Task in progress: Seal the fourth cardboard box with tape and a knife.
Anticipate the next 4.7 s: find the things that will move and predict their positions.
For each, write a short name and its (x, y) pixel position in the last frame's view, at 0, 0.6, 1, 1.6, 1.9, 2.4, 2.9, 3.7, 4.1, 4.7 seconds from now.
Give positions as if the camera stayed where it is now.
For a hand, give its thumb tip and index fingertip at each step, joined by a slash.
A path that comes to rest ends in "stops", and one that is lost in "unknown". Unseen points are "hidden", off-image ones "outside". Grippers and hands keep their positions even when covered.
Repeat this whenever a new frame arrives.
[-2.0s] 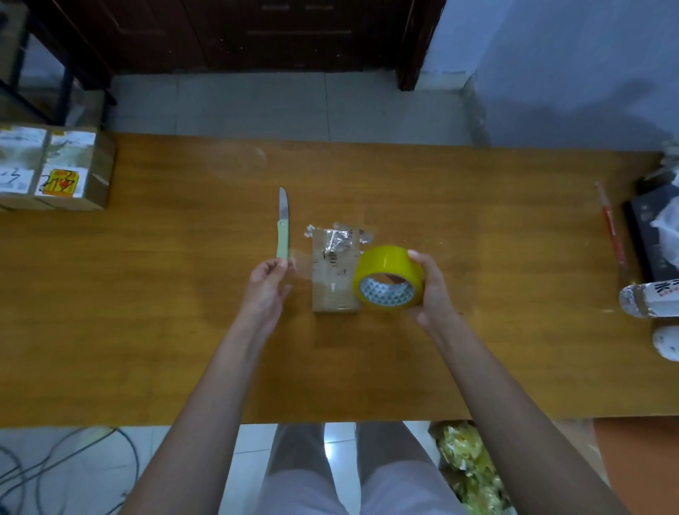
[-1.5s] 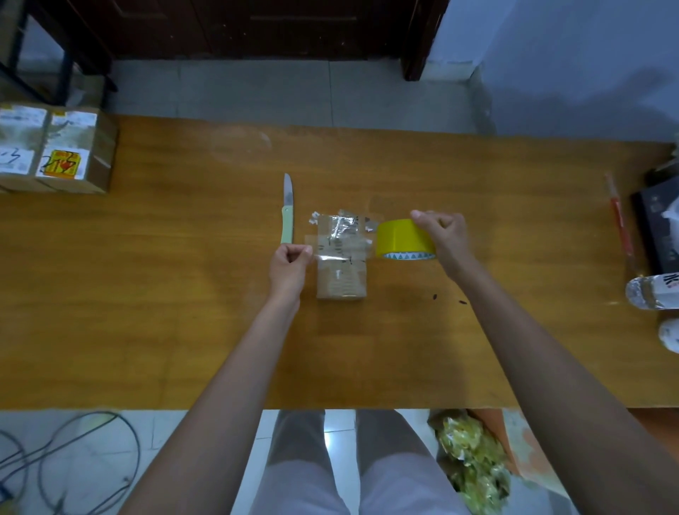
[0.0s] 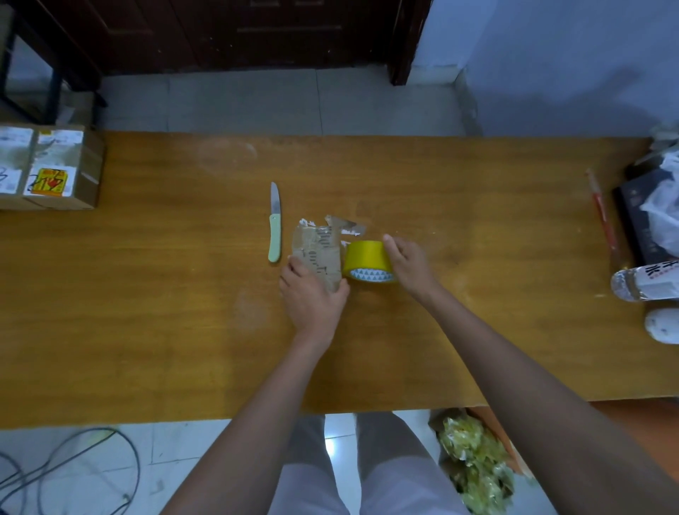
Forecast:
small cardboard box: (317, 258) (312, 273) (311, 273) (295, 276) (284, 276) stops
yellow tape roll: (369, 261) (373, 267) (370, 258) (428, 256) (454, 253) (449, 256) (406, 238) stops
green-handled knife: (275, 222) (275, 222) (275, 222) (275, 222) (275, 222) (275, 222) (275, 222) (289, 197) (332, 183) (317, 287)
left hand: (344, 281)/(292, 260) (309, 223)/(300, 226) (314, 228)/(307, 239) (294, 230)/(289, 241) (286, 231)/(277, 240) (287, 231)/(278, 241) (285, 231)/(278, 242) (280, 237)/(274, 240) stops
right hand: (383, 238)/(387, 262) (356, 280)/(373, 263) (389, 274)/(377, 251) (447, 263)/(434, 249) (456, 258)/(440, 250) (473, 265)/(455, 245) (402, 277)/(431, 214) (287, 208)/(298, 198) (330, 186)/(335, 196) (316, 295)/(320, 300)

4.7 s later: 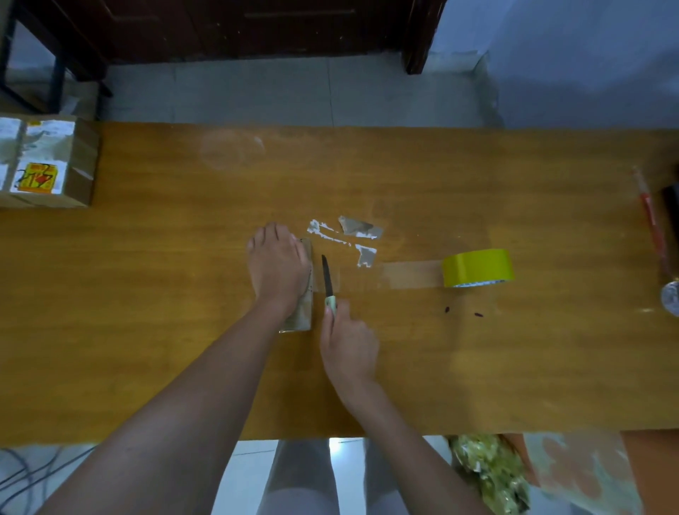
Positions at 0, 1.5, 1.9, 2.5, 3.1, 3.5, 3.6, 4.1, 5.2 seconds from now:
small cardboard box: (291, 286) (288, 287) (289, 288) (289, 287) (288, 287) (285, 286) (283, 286) (281, 286) (275, 285)
green-handled knife: (330, 297) (327, 297) (329, 299) (329, 301) (338, 288) (362, 210) (362, 212) (364, 222) (364, 222)
left hand: (288, 238)/(284, 246) (286, 238)/(283, 248) (286, 239)/(283, 248) (287, 239)/(284, 247) (284, 237)/(283, 247) (269, 232)/(275, 245) (267, 232)/(273, 247) (265, 230)/(270, 246) (259, 230)/(267, 244)
right hand: (328, 307)/(333, 310) (321, 309)/(328, 313) (322, 309)/(330, 313) (326, 309)/(332, 312) (336, 290)/(340, 296) (363, 215)/(369, 223) (364, 217)/(371, 220) (285, 258)/(295, 261) (286, 265)/(282, 276)

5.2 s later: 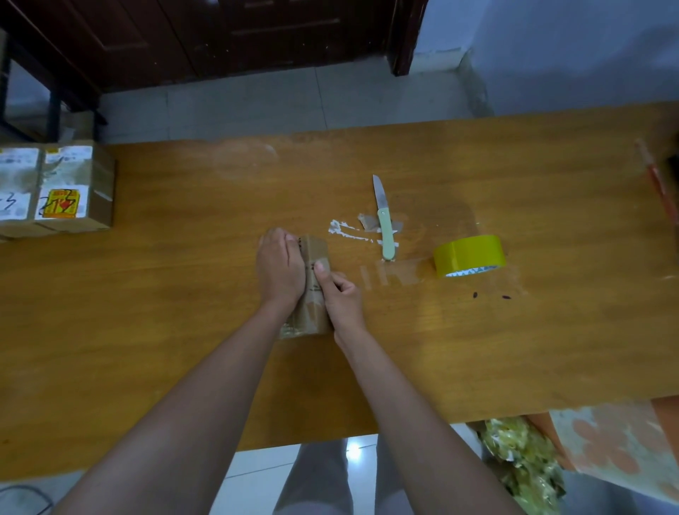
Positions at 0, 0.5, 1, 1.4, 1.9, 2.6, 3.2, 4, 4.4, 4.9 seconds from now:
small cardboard box: (304, 287) (311, 297) (339, 327) (331, 347) (336, 338) (343, 310) (310, 299) (325, 295) (324, 297) (337, 300)
yellow tape roll: (469, 256) (469, 256) (469, 256) (469, 256) (469, 256) (469, 256) (459, 259) (451, 276) (470, 287) (498, 249)
left hand: (285, 234)/(293, 248) (306, 236)/(293, 240) (327, 271)/(326, 275) (298, 265)/(321, 278) (317, 274)/(320, 281) (326, 274)/(334, 286) (298, 281)/(284, 296) (307, 276)/(293, 291) (306, 275)/(291, 290) (327, 268)/(304, 267)
right hand: (314, 266)/(309, 278) (313, 277)/(320, 274) (336, 277)/(337, 281) (361, 268)/(340, 293) (340, 279)/(341, 286) (351, 271)/(345, 300) (433, 237)/(464, 256) (447, 248)/(492, 272) (466, 252)/(518, 282) (508, 197)/(560, 247)

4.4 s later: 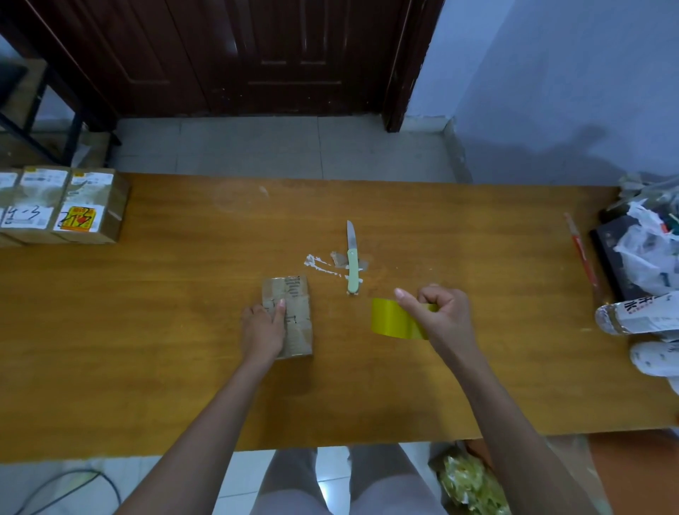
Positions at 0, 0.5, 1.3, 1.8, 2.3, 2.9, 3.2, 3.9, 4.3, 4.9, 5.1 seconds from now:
small cardboard box: (287, 316) (295, 318) (317, 318) (289, 356) stops
yellow tape roll: (402, 319) (411, 292) (393, 290) (391, 290) (414, 292) (409, 307) (391, 337) (397, 346) (394, 300) (383, 305) (376, 309)
left hand: (280, 299)/(266, 311) (297, 295)/(279, 292) (306, 320)/(300, 306) (360, 309)/(387, 305) (344, 304)/(358, 300) (303, 328)/(298, 314) (271, 340)/(270, 315) (277, 335)/(273, 313) (290, 300)/(278, 286) (292, 303)/(281, 291) (295, 303)/(282, 289)
right hand: (396, 290)/(433, 317) (408, 255)/(447, 292) (403, 249)/(412, 286) (430, 232)/(394, 261) (450, 250)/(428, 272) (438, 258)/(426, 291) (380, 306)/(392, 316) (394, 299)/(402, 313) (392, 264)/(418, 282) (382, 273)/(402, 286) (376, 279)/(393, 294)

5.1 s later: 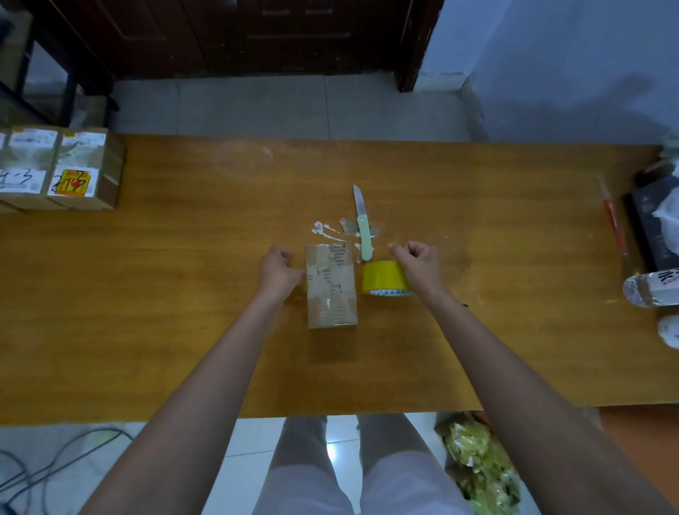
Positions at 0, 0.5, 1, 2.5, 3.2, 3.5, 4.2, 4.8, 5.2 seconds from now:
small cardboard box: (331, 286) (338, 282) (330, 275) hidden (294, 216) (306, 221) (260, 192) (257, 189) (273, 195)
yellow tape roll: (388, 278) (396, 287) (400, 283) (367, 241) (364, 233) (359, 236) (400, 201) (384, 218) (365, 226)
left hand: (303, 272)/(289, 258) (368, 309)/(320, 275) (347, 302)/(295, 272) unknown
right hand: (388, 246)/(408, 263) (395, 251)/(418, 272) (404, 301)/(417, 274) (393, 247)/(384, 229) (388, 241)/(377, 221) (395, 233)/(375, 218) (441, 217)/(425, 186) (428, 215)/(400, 186) (413, 226)/(383, 194)

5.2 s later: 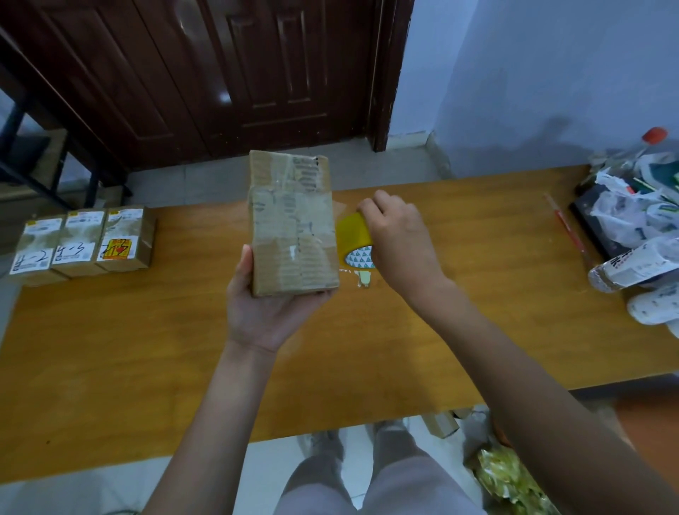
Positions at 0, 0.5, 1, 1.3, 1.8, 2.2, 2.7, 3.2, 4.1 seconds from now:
small cardboard box: (293, 223) (308, 245) (314, 262) (302, 254) (270, 237) (271, 219) (283, 224) (296, 234) (302, 242)
yellow tape roll: (360, 240) (358, 260) (349, 261) (361, 240) (389, 237) (359, 235) (347, 242) (347, 246) (358, 225)
left hand: (275, 238)/(320, 228) (275, 265)/(281, 254) (333, 273)/(289, 257) (316, 266)/(291, 263) (277, 249)/(282, 244) (256, 234)/(292, 215) (258, 239)/(307, 223) (267, 252)/(281, 252) (316, 260)/(296, 258)
right hand: (394, 235)/(369, 216) (392, 249)/(369, 244) (370, 253)/(358, 239) (385, 250)/(382, 233) (417, 236)/(398, 217) (391, 230)/(369, 210) (381, 237)/(359, 221) (376, 231)/(358, 226) (378, 239)/(380, 221)

